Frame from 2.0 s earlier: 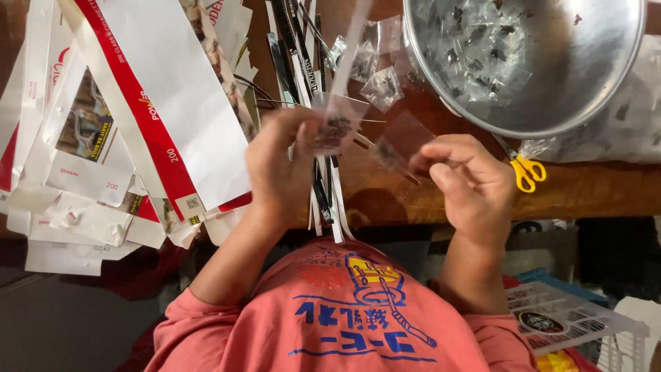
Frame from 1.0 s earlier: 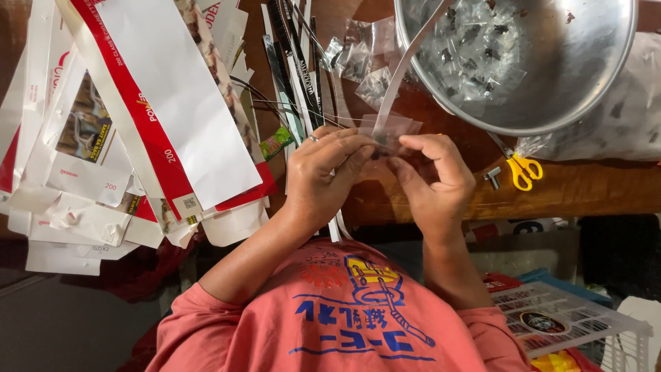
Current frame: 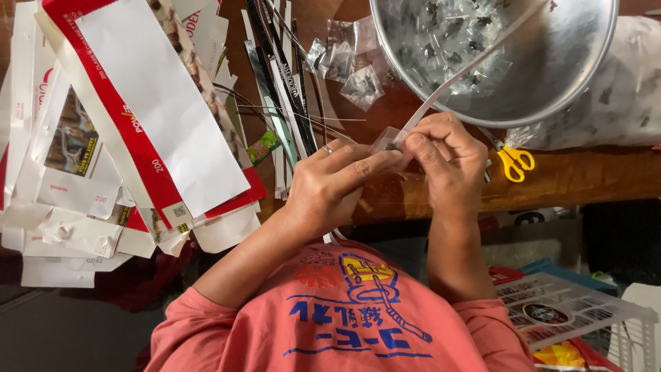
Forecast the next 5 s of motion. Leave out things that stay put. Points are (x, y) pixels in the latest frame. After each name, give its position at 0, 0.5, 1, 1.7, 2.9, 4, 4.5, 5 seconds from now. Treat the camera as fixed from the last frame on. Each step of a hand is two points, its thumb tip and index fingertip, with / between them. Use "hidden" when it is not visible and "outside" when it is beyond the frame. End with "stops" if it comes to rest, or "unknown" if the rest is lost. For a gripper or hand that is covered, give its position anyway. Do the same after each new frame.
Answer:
white paper strip with attached sachets: (415, 119) (427, 122) (429, 122) (432, 127) (442, 128) (441, 130) (443, 133) (441, 147)
small clear sachet of dark pieces: (391, 148) (396, 155) (393, 149) (394, 154) (405, 157) (407, 158) (404, 160) (402, 162)
left hand: (364, 169)/(395, 155) (368, 172)/(388, 157) (383, 156)/(375, 144) (388, 154)/(387, 148) (384, 154)/(386, 158) (386, 157)/(383, 153) (390, 161)/(388, 161) (389, 161)/(384, 162)
right hand: (408, 134)/(409, 138) (408, 140)/(414, 150) (410, 135)/(416, 146) (412, 141)/(416, 154) (415, 143)/(429, 153) (422, 143)/(429, 157) (414, 146)/(424, 155) (415, 151)/(417, 160)

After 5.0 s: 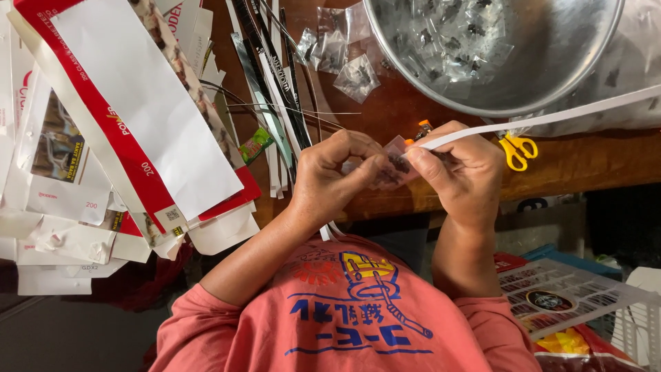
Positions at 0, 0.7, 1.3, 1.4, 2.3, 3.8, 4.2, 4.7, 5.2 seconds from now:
white paper strip with attached sachets: (439, 142) (439, 138) (411, 118) (415, 119) (420, 123) (429, 133) (433, 140) (429, 149) (433, 147)
small orange-tipped metal stapler: (427, 139) (427, 139) (427, 139) (427, 139) (427, 139) (472, 168) (451, 164) (443, 170) (442, 167)
left hand: (385, 158)/(380, 160) (385, 158)/(378, 150) (383, 144)/(379, 135) (383, 144)/(380, 136) (380, 147)/(379, 142) (383, 156)/(382, 154) (382, 163)/(387, 159) stops
right hand: (411, 147)/(414, 156) (409, 145)/(414, 156) (412, 147)/(414, 138) (409, 141)/(413, 140) (431, 146)/(414, 145) (453, 198)/(457, 140) (425, 189)/(441, 136) (416, 195)/(428, 148) (412, 188)/(427, 156)

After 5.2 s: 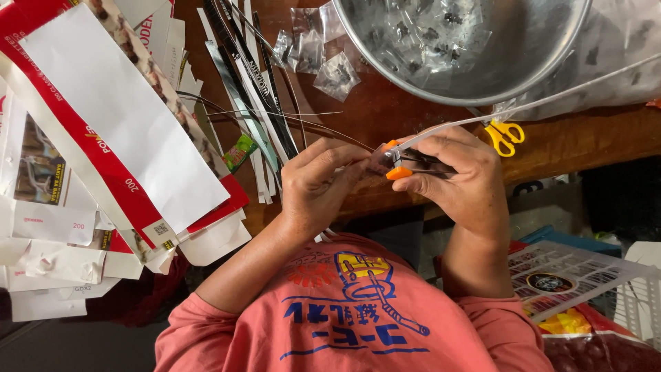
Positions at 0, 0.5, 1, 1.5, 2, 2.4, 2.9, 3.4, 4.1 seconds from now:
white paper strip with attached sachets: (410, 143) (412, 144) (313, 90) (271, 81) (286, 86) (342, 109) (351, 110) (395, 117) (407, 121)
small orange-tipped metal stapler: (418, 163) (413, 158) (426, 140) (416, 142) (399, 146) (399, 146) (399, 146) hidden hidden
small clear sachet of dark pieces: (381, 160) (348, 137) (317, 117) (286, 109) (293, 117) hidden hidden hidden hidden
small clear sachet of dark pieces: (337, 76) (337, 76) (337, 76) (337, 76) (362, 110) (371, 144) (355, 144) (376, 144) (373, 146)
left hand: (365, 160)/(367, 156) (372, 158)/(372, 150) (289, 119)/(285, 117) (260, 113)/(255, 113) (271, 124)/(264, 120) (311, 138)/(306, 128) (320, 146)/(330, 137) (355, 165)/(366, 150) (348, 157)/(351, 131)
right hand: (394, 185)/(406, 151) (386, 168)/(399, 142) (404, 147)/(426, 126) (353, 123)/(351, 96) (366, 150)/(380, 115) (379, 164)/(398, 137) (378, 144)/(387, 144) (391, 130)/(394, 133) (394, 139)/(399, 144)

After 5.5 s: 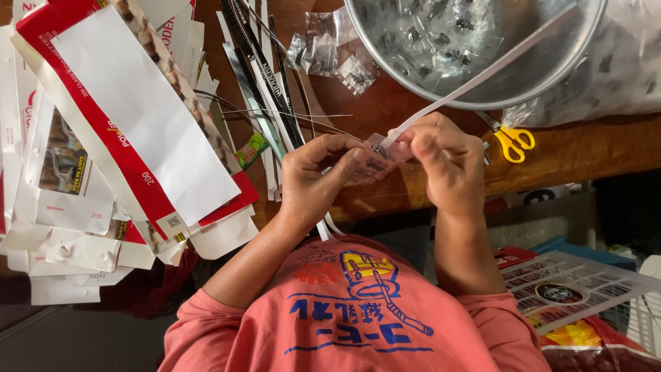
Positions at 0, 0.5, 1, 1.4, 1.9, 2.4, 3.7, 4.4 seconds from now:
white paper strip with attached sachets: (406, 126) (421, 142) (427, 137) (423, 131) (403, 122) (384, 111) (435, 155) (409, 131)
small orange-tipped metal stapler: hidden hidden hidden hidden hidden (431, 140) (440, 167) (444, 150)
small clear sachet of dark pieces: (383, 151) (379, 152) (384, 148) (385, 150) (386, 146) (374, 139) (407, 168) (395, 152)
left hand: (360, 151)/(360, 144) (372, 153)/(372, 140) (371, 150)/(371, 145) (367, 149)/(370, 146) (364, 144)/(364, 140) (348, 134)/(347, 131) (399, 167)/(399, 162) (372, 152)/(370, 146)
right hand: (415, 132)/(402, 145) (382, 144)/(398, 151) (393, 143)/(407, 152) (387, 144)/(400, 153) (402, 154)/(407, 129) (412, 153)/(436, 125) (417, 191)/(427, 156) (421, 170)/(435, 137)

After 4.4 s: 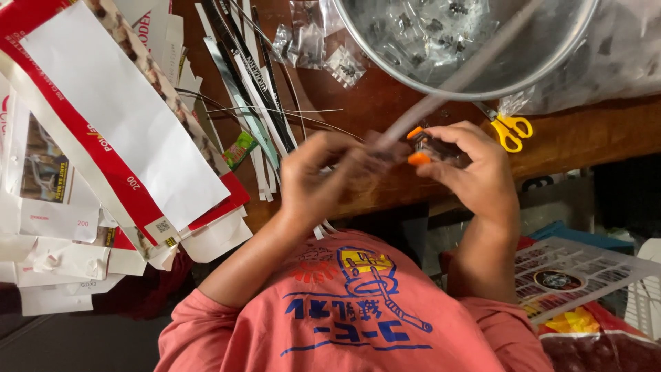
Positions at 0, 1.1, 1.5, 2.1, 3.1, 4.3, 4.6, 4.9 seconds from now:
white paper strip with attached sachets: (400, 128) (200, 100) (282, 101) (318, 111) (381, 121) (386, 123) stops
small orange-tipped metal stapler: (436, 150) (398, 161) (398, 161) (398, 161) hidden hidden hidden hidden
small clear sachet of dark pieces: (385, 151) (214, 120) hidden hidden hidden hidden hidden hidden
small clear sachet of dark pieces: (309, 46) (290, 60) (330, 151) (330, 146) (364, 153) stops
left hand: (362, 151)/(359, 145) (208, 146)/(197, 141) (275, 147)/(280, 132) (318, 154)/(315, 145) (349, 169)/(365, 158) (351, 153)/(352, 152) (347, 153)/(348, 150) (353, 158)/(357, 153)
right hand: (414, 168)/(428, 132) (303, 93)/(295, 60) (352, 138)/(351, 132) (336, 152)/(345, 138) (379, 130)/(381, 130) (372, 146)/(377, 144) (379, 141)/(386, 146) (379, 139)/(386, 144)

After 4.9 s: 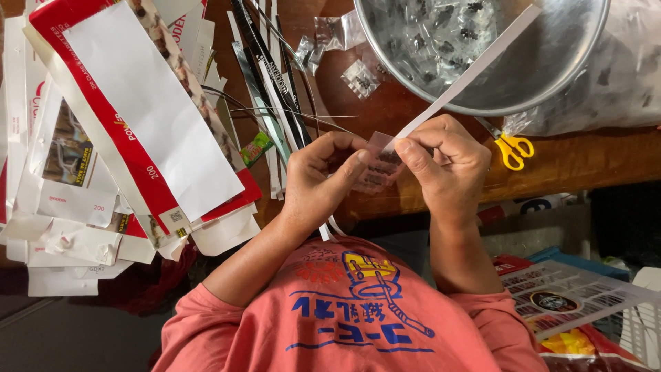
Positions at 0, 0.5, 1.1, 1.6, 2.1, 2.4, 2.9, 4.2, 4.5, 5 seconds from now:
white paper strip with attached sachets: (409, 128) (409, 131) (400, 124) (400, 129) (435, 163) (441, 167) (447, 171) (304, 85) (294, 82) (333, 111)
small orange-tipped metal stapler: hidden hidden (438, 151) (442, 149) (470, 180) (464, 185) (456, 183) (430, 149) (430, 149) hidden
small clear sachet of dark pieces: (383, 150) (383, 151) (385, 148) (386, 152) (412, 176) (419, 179) (419, 179) (311, 100) (303, 103) hidden
small clear sachet of dark pieces: (359, 79) (359, 79) (359, 79) (359, 79) (359, 79) (359, 79) (359, 79) (359, 79) (356, 74) (355, 101)
left hand: (373, 155)/(377, 151) (367, 151)/(370, 148) (361, 147)/(361, 142) (360, 151)/(360, 144) (395, 175)/(390, 175) (400, 177)/(398, 178) (403, 176)/(403, 176) (287, 110)/(277, 106) (282, 119)/(261, 90) (315, 137)/(310, 123)
right hand: (397, 140)/(403, 146) (397, 140)/(402, 149) (445, 141)/(441, 131) (423, 158)/(443, 140) (453, 209)/(458, 148) (440, 215)/(448, 157) (430, 206)/(434, 162) (397, 138)/(410, 111) (354, 110)/(352, 88) (347, 128)/(352, 121)

